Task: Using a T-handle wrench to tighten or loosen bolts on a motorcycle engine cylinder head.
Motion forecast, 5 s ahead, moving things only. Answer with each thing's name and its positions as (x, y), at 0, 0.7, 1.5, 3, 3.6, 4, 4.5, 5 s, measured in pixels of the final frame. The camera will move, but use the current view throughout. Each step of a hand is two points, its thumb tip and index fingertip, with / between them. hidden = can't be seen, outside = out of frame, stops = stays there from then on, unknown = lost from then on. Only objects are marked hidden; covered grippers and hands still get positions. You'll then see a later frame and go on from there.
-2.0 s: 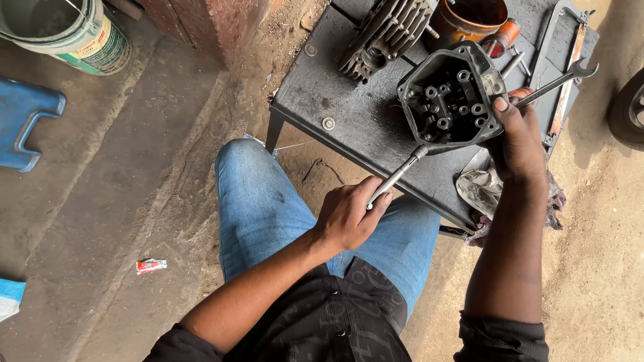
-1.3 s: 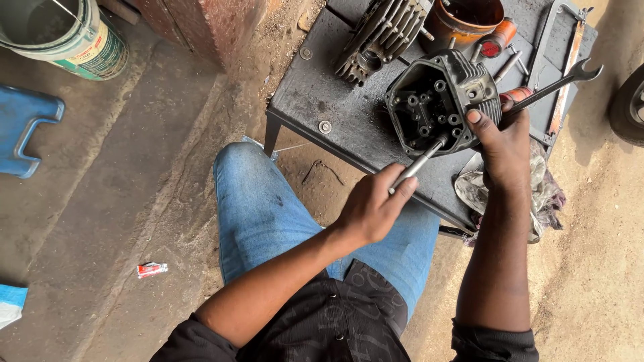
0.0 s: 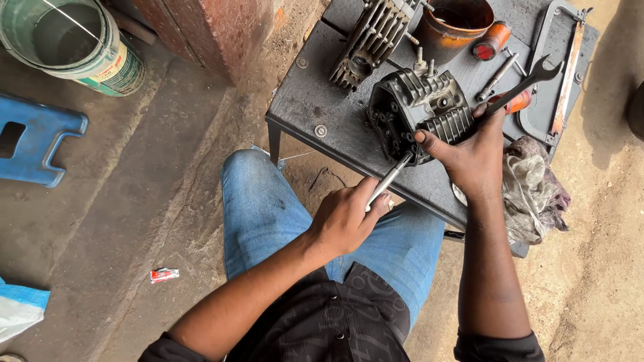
steel T-handle socket wrench: (388, 180) (391, 173) (393, 171) (374, 189) (392, 188) (397, 189) (386, 176) (390, 179)
open-end spanner: (515, 92) (444, 133) (441, 84) (523, 135) (484, 107) stops
left hand: (385, 198)/(378, 198) (375, 184)/(395, 199) (377, 184)/(396, 200) (367, 212)/(377, 215) (393, 202)/(397, 211) (401, 208)/(405, 212) (373, 187)/(388, 200) (384, 198)/(376, 199)
right hand: (417, 135)/(477, 113) (463, 130)/(475, 119) (436, 54)/(446, 17) (470, 137)/(489, 119) (437, 124)/(461, 94) (433, 122)/(453, 99) stops

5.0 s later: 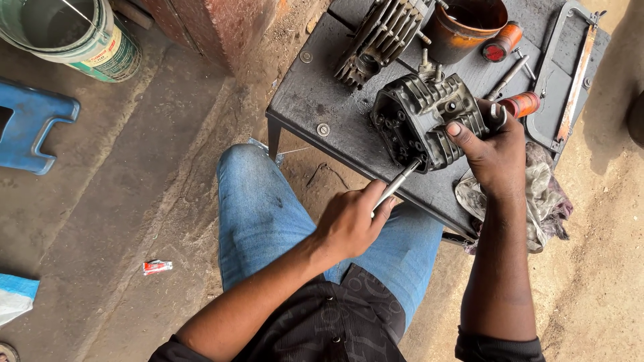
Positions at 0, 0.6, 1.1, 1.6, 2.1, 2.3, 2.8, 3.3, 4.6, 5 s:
steel T-handle socket wrench: (396, 184) (401, 188) (396, 178) (388, 184) (385, 181) (386, 186) (391, 181) (388, 182) (388, 179) (382, 183)
open-end spanner: (497, 117) (499, 117) (500, 120) (535, 155) (472, 203) (449, 202) (452, 116) (387, 77) (367, 96) (358, 102)
left hand: (390, 204)/(381, 204) (401, 207)/(390, 206) (378, 182)/(400, 197) (366, 179)/(402, 196) (364, 180)/(400, 197) (366, 183)/(400, 199) (373, 177)/(408, 194) (369, 175)/(408, 191) (370, 191)/(368, 165) (362, 189)/(360, 168)
right hand: (448, 128)/(463, 105) (450, 127)/(465, 105) (450, 124)/(472, 109) (555, 128)/(536, 114) (455, 217)/(437, 200) (448, 233)/(447, 222) (459, 85)/(457, 83) (377, 95)/(397, 86) (375, 117)/(372, 86) (360, 105)/(390, 139)

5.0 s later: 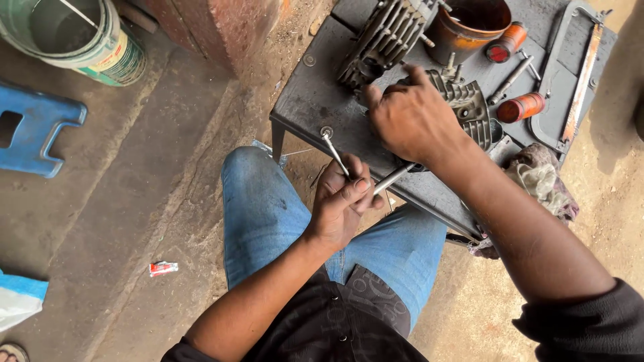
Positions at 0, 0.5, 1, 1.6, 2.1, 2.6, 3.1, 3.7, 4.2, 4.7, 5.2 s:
dark finned cylinder head: (458, 113) (458, 113) (458, 113) (458, 113) (458, 113) (430, 119) (431, 124) (442, 130) (446, 128) (446, 127) (445, 133)
steel T-handle socket wrench: (389, 180) (391, 185) (386, 188) (390, 198) (391, 185) (377, 188) (371, 184) (381, 186) (376, 186) (383, 185) (373, 193)
open-end spanner: (364, 99) (361, 95) (353, 101) (417, 109) (506, 170) (549, 154) stops
left hand: (369, 187)/(367, 165) (381, 197)/(353, 204) (336, 171)/(341, 206) (384, 227)/(373, 231) (391, 199)/(390, 183) (381, 205)/(375, 181) (371, 188)/(376, 198) (370, 188)/(375, 205) (373, 204)/(366, 193) (365, 222)/(381, 201) (356, 248)/(362, 227)
right hand: (366, 101)/(397, 135) (371, 114)/(371, 89) (355, 106)/(372, 116) (375, 122)/(385, 100) (474, 212)/(457, 190) (407, 163)/(489, 104) (408, 159)/(487, 110) (414, 166)/(503, 116) (421, 161)/(498, 122) (420, 162)/(492, 116) (424, 162)/(505, 103)

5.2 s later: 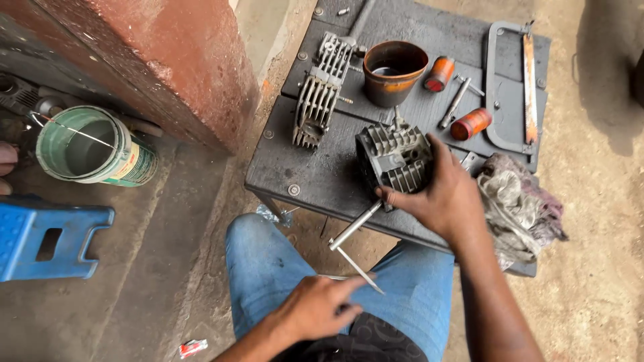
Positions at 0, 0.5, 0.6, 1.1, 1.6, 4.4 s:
dark finned cylinder head: (394, 161) (391, 152) (390, 155) (385, 152) (387, 159) (392, 175)
steel T-handle socket wrench: (355, 226) (354, 223) (356, 225) (351, 223) (352, 229) (346, 243)
left hand: (348, 281)/(351, 260) (321, 245)/(332, 225) (346, 278)/(359, 249) (325, 259)/(326, 238) (361, 301)/(377, 278) (232, 21)/(249, 38)
right hand: (379, 190)/(436, 124) (379, 194)/(435, 114) (380, 192)/(436, 111) (376, 189)/(430, 115) (377, 193)/(431, 121) (325, 296)/(327, 262)

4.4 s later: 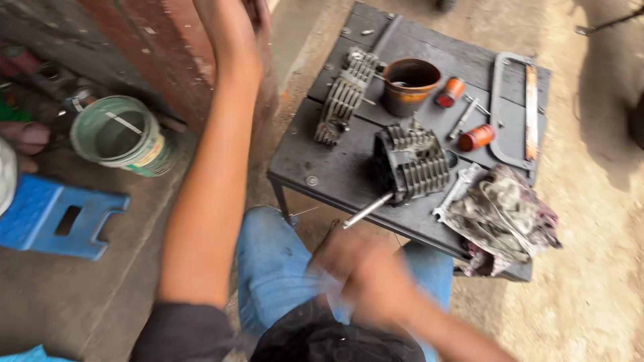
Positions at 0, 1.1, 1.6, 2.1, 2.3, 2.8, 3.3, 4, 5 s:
dark finned cylinder head: (411, 164) (411, 164) (411, 164) (411, 164) (411, 164) (411, 164) (405, 147) (397, 145) (406, 145)
small orange tin with dark open top: (450, 159) (450, 159) (450, 159) (450, 159) (450, 159) (450, 134) (457, 128) stops
left hand: (280, 26)/(290, 41) outside outside (460, 340)/(446, 322) (385, 230)/(370, 214) (364, 214)/(363, 198) (365, 217)/(366, 216) (356, 223)/(356, 228) (340, 230)/(346, 205)
right hand: (338, 275)/(341, 242) (359, 112)/(372, 94) (366, 120)/(378, 97) (373, 114)/(390, 86) (428, 89)/(436, 75) (436, 153)/(447, 104) (386, 174)/(433, 119) (384, 176)/(438, 121) (396, 171)/(444, 116)

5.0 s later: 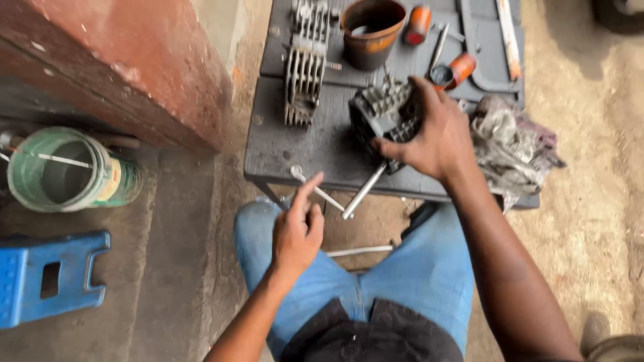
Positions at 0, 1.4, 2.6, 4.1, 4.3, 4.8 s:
dark finned cylinder head: (385, 119) (379, 130) (365, 121) (369, 118) stops
steel T-handle socket wrench: (364, 190) (355, 204) (348, 192) (351, 194) (356, 196) (351, 194)
left hand: (332, 217)/(333, 190) (357, 260)/(367, 233) (317, 215)/(315, 190) (316, 220)/(317, 201) (364, 263)/(367, 231) (318, 224)/(318, 201)
right hand: (379, 144)/(419, 73) (366, 153)/(404, 86) (361, 143)/(393, 72) stops

